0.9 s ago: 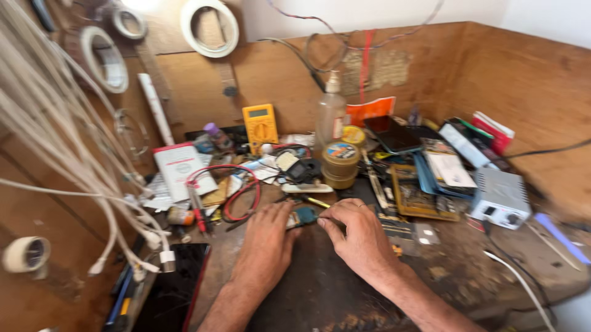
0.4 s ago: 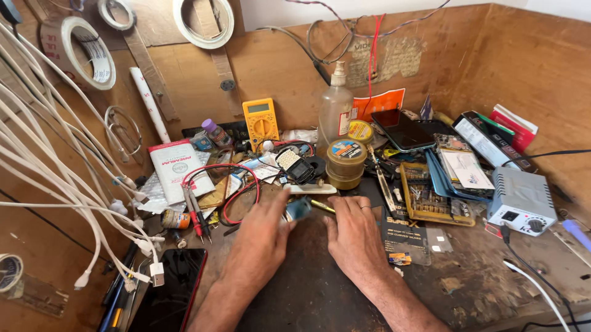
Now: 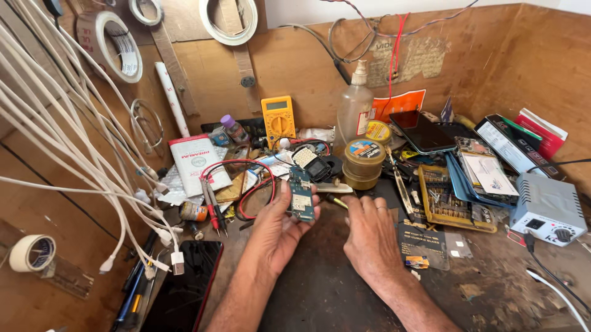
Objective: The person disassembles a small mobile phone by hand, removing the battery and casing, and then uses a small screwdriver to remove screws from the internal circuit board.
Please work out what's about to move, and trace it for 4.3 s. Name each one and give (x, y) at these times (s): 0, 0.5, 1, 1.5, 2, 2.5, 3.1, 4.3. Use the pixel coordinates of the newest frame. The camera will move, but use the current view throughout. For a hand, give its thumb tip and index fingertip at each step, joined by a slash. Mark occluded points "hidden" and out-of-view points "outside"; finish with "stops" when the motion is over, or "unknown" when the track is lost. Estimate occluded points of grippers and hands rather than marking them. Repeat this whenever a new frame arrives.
small green phone circuit board: (301, 194) (312, 204) (303, 197) (313, 198) (318, 199) (319, 201) (319, 204) (309, 211)
small yellow screwdriver with dark cap: (341, 203) (342, 207) (363, 191) (348, 211) (346, 222) (346, 223) (365, 208) (354, 212)
left hand: (284, 183)/(306, 184) (303, 195)/(314, 187) (304, 199)/(298, 180) (320, 208)/(309, 181) (327, 213)/(316, 185) (326, 216)/(319, 188) (319, 208)/(315, 184) (308, 214)/(311, 199)
right hand: (349, 221)/(347, 201) (352, 217)/(355, 209) (363, 201)/(363, 202) (335, 211)/(337, 207) (335, 222)/(337, 212) (334, 223)/(337, 212) (346, 211)/(345, 211) (343, 212)/(342, 206)

